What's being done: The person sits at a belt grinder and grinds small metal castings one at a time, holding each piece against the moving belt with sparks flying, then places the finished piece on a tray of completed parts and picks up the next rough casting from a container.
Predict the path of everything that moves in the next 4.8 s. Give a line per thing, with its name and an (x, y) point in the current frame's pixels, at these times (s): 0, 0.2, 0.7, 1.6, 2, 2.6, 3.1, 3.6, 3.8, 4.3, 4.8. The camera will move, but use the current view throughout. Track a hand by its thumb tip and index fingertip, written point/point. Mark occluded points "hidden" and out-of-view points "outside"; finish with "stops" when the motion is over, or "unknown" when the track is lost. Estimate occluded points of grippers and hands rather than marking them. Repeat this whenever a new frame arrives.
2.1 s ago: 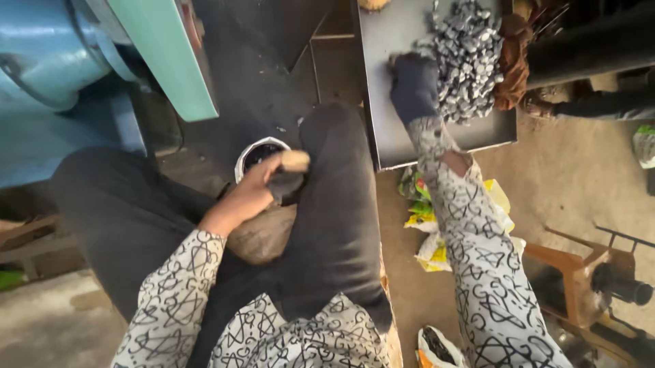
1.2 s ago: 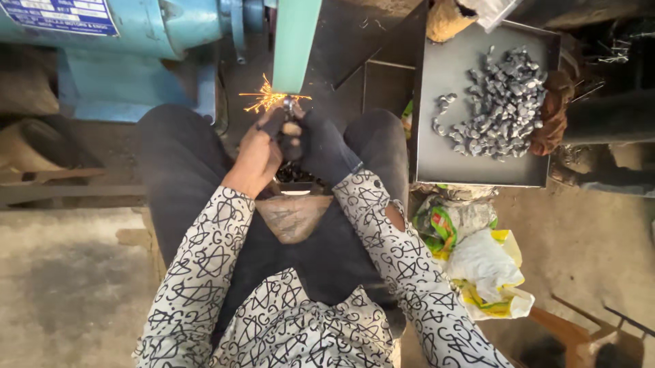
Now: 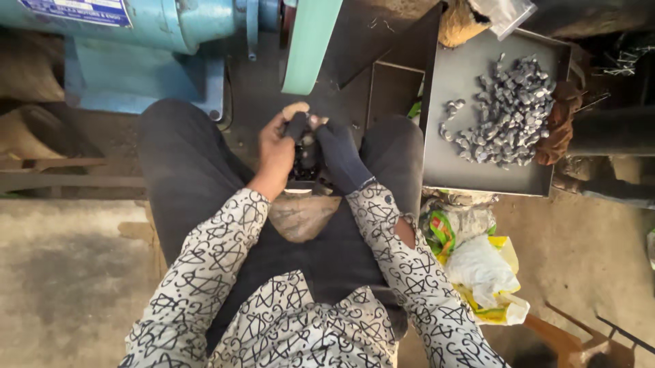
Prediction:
small metal casting: (310, 121) (303, 127) (314, 103) hidden hidden hidden hidden hidden hidden hidden hidden
small metal casting: hidden hidden hidden hidden (327, 116) (296, 100) (286, 138) (312, 105) (299, 127) (313, 105) (296, 104)
left hand: (303, 119)/(306, 106) (293, 119)/(300, 113) (301, 116)/(308, 103) (308, 182)/(323, 152) (309, 140)/(312, 114) (287, 108)/(299, 102) (280, 124)/(287, 116) (305, 118)/(311, 102) (290, 119)/(296, 111) (302, 117)/(312, 101) (288, 126)/(298, 103)
right hand: (315, 116)/(307, 123) (304, 134)/(307, 122) (321, 108)/(316, 106) (448, 96)/(461, 82) (350, 115)/(352, 106) (303, 106)/(298, 110) (297, 129)/(296, 127) (318, 106)/(313, 114) (299, 133)/(305, 122) (320, 108)/(313, 110) (299, 119)/(296, 119)

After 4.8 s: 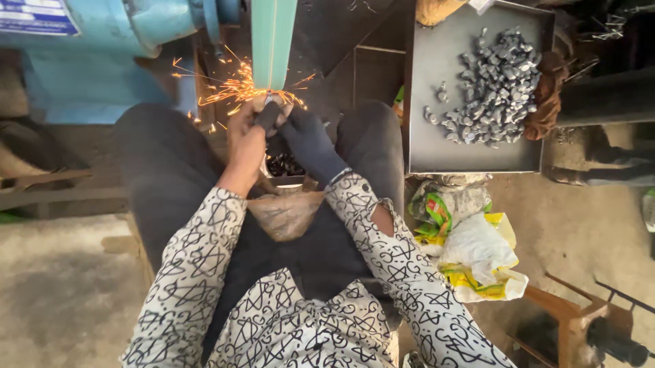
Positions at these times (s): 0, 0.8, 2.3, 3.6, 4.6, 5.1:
small metal casting: (430, 116) (287, 110) (276, 108) (274, 106) hidden hidden
small metal casting: (442, 93) (442, 93) (442, 93) (442, 93) (409, 75) (267, 135)
left hand: (266, 123)/(274, 97) (282, 143)/(286, 103) (259, 112)/(264, 102) (273, 122)/(275, 100) (298, 165)/(313, 143) (256, 121)/(260, 115)
right hand: (276, 115)/(273, 115) (308, 112)/(303, 110) (286, 109)/(283, 113) (281, 123)/(278, 126) (405, 86)/(407, 84) (277, 135)/(269, 137)

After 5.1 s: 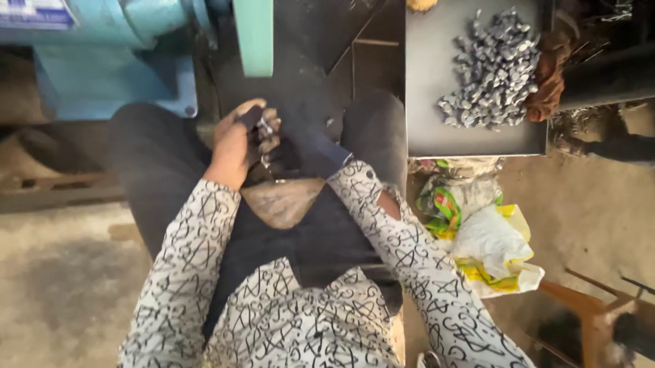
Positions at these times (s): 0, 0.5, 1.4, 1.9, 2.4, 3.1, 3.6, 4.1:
small metal casting: (265, 127) (255, 81) (275, 78) (267, 111) (269, 108) (291, 97) (284, 103) (262, 95)
left hand: (252, 111)/(257, 105) (254, 88)/(264, 85) (275, 99)/(281, 84) (264, 109)/(268, 95) (257, 118)/(260, 98) (284, 116)/(292, 89) (279, 116)/(283, 90) (253, 105)/(259, 99)
right hand: (273, 124)/(266, 127) (271, 88)/(265, 96) (292, 84)/(286, 90) (279, 109)/(276, 115) (274, 107)/(275, 108) (301, 106)/(307, 90) (289, 108)/(294, 91) (268, 103)/(269, 96)

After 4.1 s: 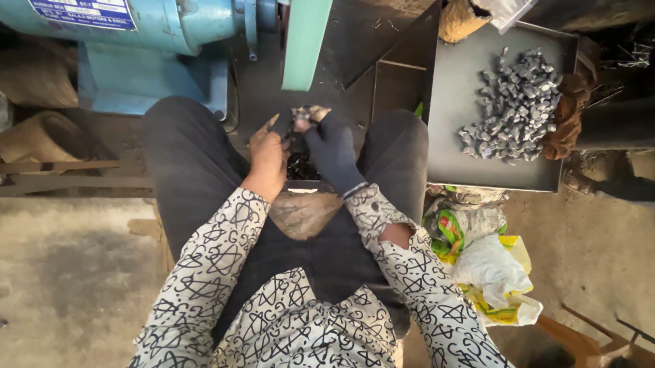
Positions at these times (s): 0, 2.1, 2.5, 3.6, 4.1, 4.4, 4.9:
small metal casting: hidden (444, 84) (290, 139) (300, 109) (308, 121) (304, 103) (299, 107)
left hand: (284, 118)/(290, 112) (336, 170)/(352, 142) (286, 119)/(293, 115) (287, 117)/(291, 101) (301, 117)/(305, 109) (294, 115)/(298, 101) (297, 126)/(305, 105)
right hand: (301, 119)/(303, 113) (428, 92)/(432, 86) (305, 137)/(293, 139) (310, 114)/(305, 115) (312, 120)/(308, 126) (312, 101)/(311, 101) (307, 125)/(305, 126)

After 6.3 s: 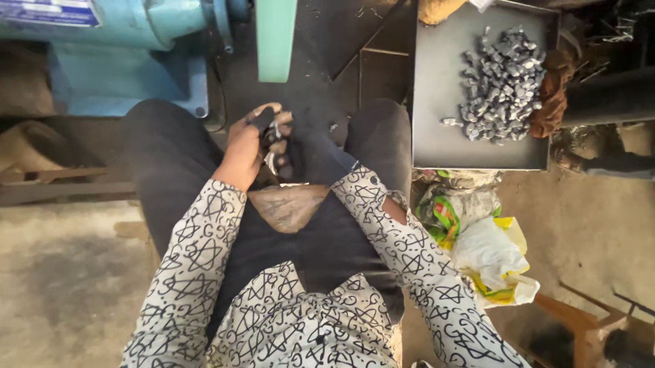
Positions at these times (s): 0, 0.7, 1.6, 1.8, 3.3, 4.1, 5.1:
small metal casting: (274, 128) (287, 109) (285, 115) (291, 93) hidden hidden hidden
small metal casting: (450, 122) (450, 122) (450, 122) (450, 122) hidden (272, 103) (278, 101)
left hand: (267, 111)/(275, 108) (270, 114)/(277, 108) (270, 107)/(278, 102) (276, 108)/(278, 95) (311, 135)/(319, 118) (255, 115)/(261, 101) (259, 107)/(257, 94)
right hand: (283, 123)/(279, 124) (288, 121)/(290, 109) (280, 118)/(285, 108) (298, 89)/(293, 89) (352, 102)/(359, 79) (276, 107)/(266, 120) (287, 99)/(281, 105)

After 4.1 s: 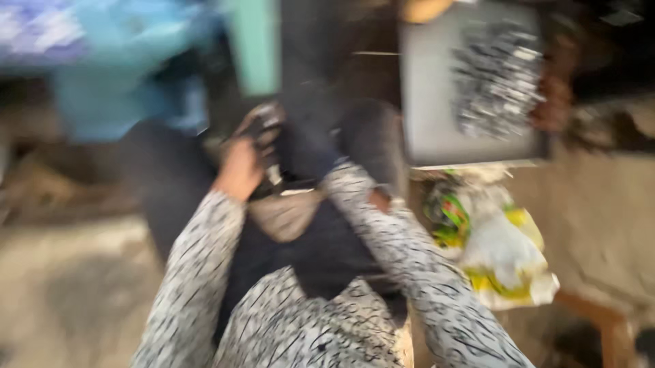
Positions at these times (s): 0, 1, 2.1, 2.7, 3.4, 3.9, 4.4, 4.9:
small metal casting: (268, 116) (268, 111) (280, 99) (283, 107) hidden hidden hidden hidden
brown cloth rag: (555, 87) (555, 87) (555, 87) (555, 87) (551, 54) (532, 79) (496, 35) (545, 66)
pile of small metal castings: (497, 81) (497, 81) (497, 81) (497, 81) (497, 81) (493, 85) (478, 94) (502, 83)
left hand: (253, 129)/(258, 114) (256, 120)/(254, 107) (275, 118)/(280, 104) (273, 132)/(277, 113) (360, 229)/(364, 192) (324, 223)/(328, 199) (320, 217)/(323, 197) (330, 230)/(337, 208)
right hand: (272, 119)/(263, 132) (283, 110)/(278, 116) (299, 101)/(294, 101) (289, 131)/(291, 110) (549, 58)/(554, 59) (550, 80)/(554, 65) (501, 50)/(510, 48) (570, 72)/(572, 63)

